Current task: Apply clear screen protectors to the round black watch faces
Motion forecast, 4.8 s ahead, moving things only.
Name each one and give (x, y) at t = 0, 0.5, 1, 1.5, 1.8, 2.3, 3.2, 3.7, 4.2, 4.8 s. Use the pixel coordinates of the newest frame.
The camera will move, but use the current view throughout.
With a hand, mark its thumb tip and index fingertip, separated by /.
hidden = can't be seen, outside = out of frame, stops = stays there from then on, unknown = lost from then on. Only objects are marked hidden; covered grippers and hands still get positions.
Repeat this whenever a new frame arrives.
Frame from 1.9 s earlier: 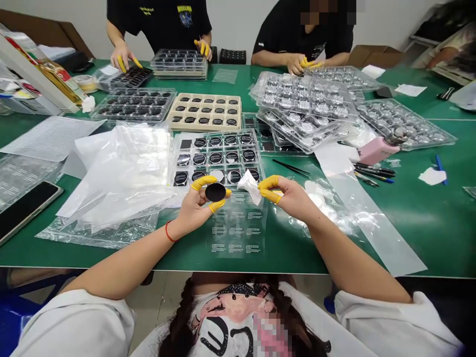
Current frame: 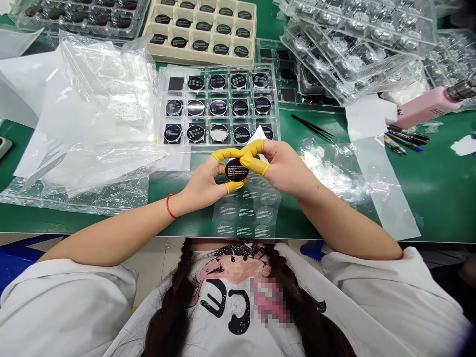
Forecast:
round black watch face: (237, 171) (235, 167) (237, 170) (236, 169) (236, 170) (234, 167) (232, 173) (233, 169) (234, 166) (224, 124)
small white and yellow scraper card: (302, 161) (302, 161) (302, 161) (302, 161) (302, 161) (296, 164) (236, 169) (242, 151) hidden hidden
clear screen protector with white text: (237, 171) (235, 167) (237, 170) (236, 169) (236, 170) (234, 167) (232, 173) (234, 167) (237, 164) (231, 124)
left hand: (245, 185)/(239, 156) (245, 181)/(238, 154) (246, 183)/(240, 155) (245, 183)/(240, 156) (245, 182)/(239, 156) (243, 181)/(237, 155) (245, 184)/(238, 157) (244, 181)/(238, 156) (248, 180)/(242, 154) (246, 171)/(239, 143)
right hand: (239, 160)/(243, 162) (238, 158)/(241, 160) (238, 162)/(243, 163) (234, 162)/(244, 164) (234, 162)/(244, 164) (292, 165)/(291, 155) (240, 170)/(240, 170) (244, 153)/(248, 160) unknown

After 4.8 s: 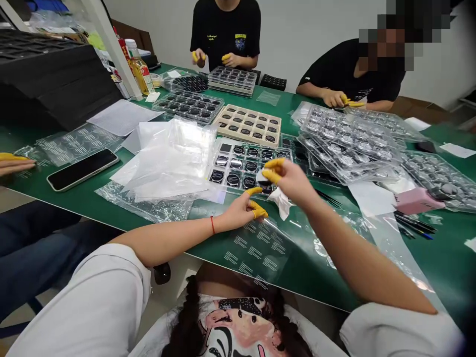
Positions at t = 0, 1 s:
round black watch face: (263, 178) (278, 188)
left hand: (269, 214)/(264, 192) (266, 209)/(272, 202)
right hand: (259, 172)/(261, 166) (279, 203)/(284, 206)

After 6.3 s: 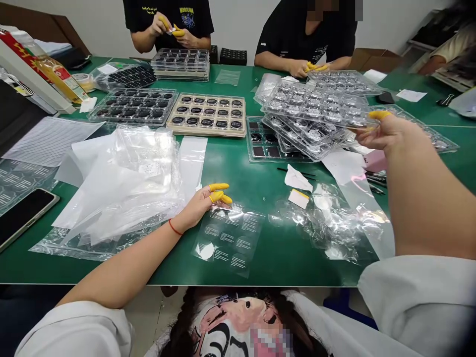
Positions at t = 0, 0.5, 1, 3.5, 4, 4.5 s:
clear tray of white-backed watch faces: (318, 103) (292, 102) (239, 99) (219, 151) stops
left hand: (228, 191)/(228, 187) (228, 193)/(229, 187) (232, 200)/(234, 194) (225, 193)/(228, 187) (225, 195)/(229, 188) (231, 201)/(235, 194)

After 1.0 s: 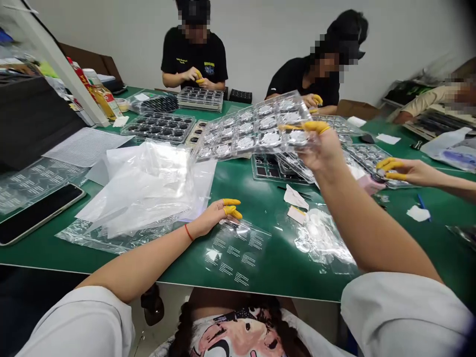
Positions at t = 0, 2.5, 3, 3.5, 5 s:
clear tray of white-backed watch faces: (253, 129) (230, 166) stops
round black watch face: hidden (259, 184) (259, 184) (259, 184) (239, 218)
left hand: (240, 205)/(240, 203) (234, 201)/(235, 197) (233, 202)/(235, 199) (238, 208)/(241, 204) (247, 228)/(240, 210)

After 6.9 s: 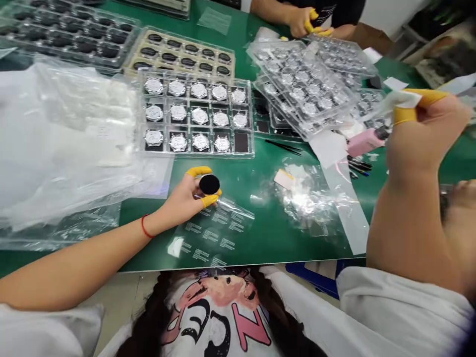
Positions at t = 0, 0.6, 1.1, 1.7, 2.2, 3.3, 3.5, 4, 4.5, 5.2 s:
white cleaning cloth: (398, 101) (210, 195) (212, 192) (204, 190) (220, 179) (227, 167) stops
clear screen protector with white text: hidden hidden hidden hidden hidden (225, 175) (211, 190) stops
left hand: (221, 196)/(209, 174) (215, 202)/(211, 175) (217, 199)/(209, 172) (217, 204)/(212, 178) (217, 197)/(206, 171) (216, 195)/(208, 169) (220, 198)/(214, 173) (221, 203)/(217, 176) stops
right hand: (398, 92)/(389, 96) (217, 197)/(202, 196) (218, 198)/(202, 200) (210, 193)/(201, 191) (226, 187)/(214, 187) (229, 174)/(234, 175) (216, 181)/(226, 186) (215, 183)/(220, 184) stops

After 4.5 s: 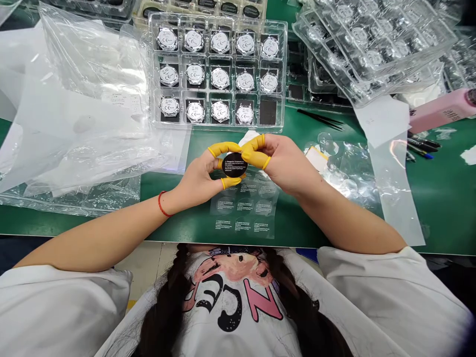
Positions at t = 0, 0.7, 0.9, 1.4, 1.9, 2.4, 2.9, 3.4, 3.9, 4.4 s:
small white and yellow scraper card: (317, 159) (317, 159) (317, 159) (315, 157) (275, 153) (239, 148) (263, 148) (283, 147) stops
round black watch face: (234, 166) (233, 165) (234, 166) (232, 163) (233, 164) (232, 168) (236, 163) (270, 111) (271, 109) (274, 107)
clear screen protector with white text: (234, 166) (234, 165) (234, 166) (232, 163) (233, 164) (232, 168) (236, 163) (270, 111) (271, 109) (274, 107)
round black watch face: (244, 113) (244, 113) (244, 113) (244, 113) (244, 113) (244, 113) (244, 113) (244, 113) (244, 113) (230, 166)
left hand: (243, 182)/(239, 151) (243, 182)/(239, 152) (243, 182)/(239, 152) (240, 177)/(238, 152) (243, 178)/(237, 151) (241, 183)/(237, 154) (246, 180)/(239, 149) (244, 174)/(234, 143) (242, 167)/(231, 146) (229, 150)/(235, 155)
right hand: (239, 159)/(243, 159) (240, 159)/(243, 157) (239, 158)/(241, 159) (317, 160)/(321, 150) (280, 155)/(275, 150) (244, 151)/(243, 151) (247, 149)/(240, 146) (269, 100)/(267, 97) (244, 116)/(236, 108) (235, 163)/(229, 164)

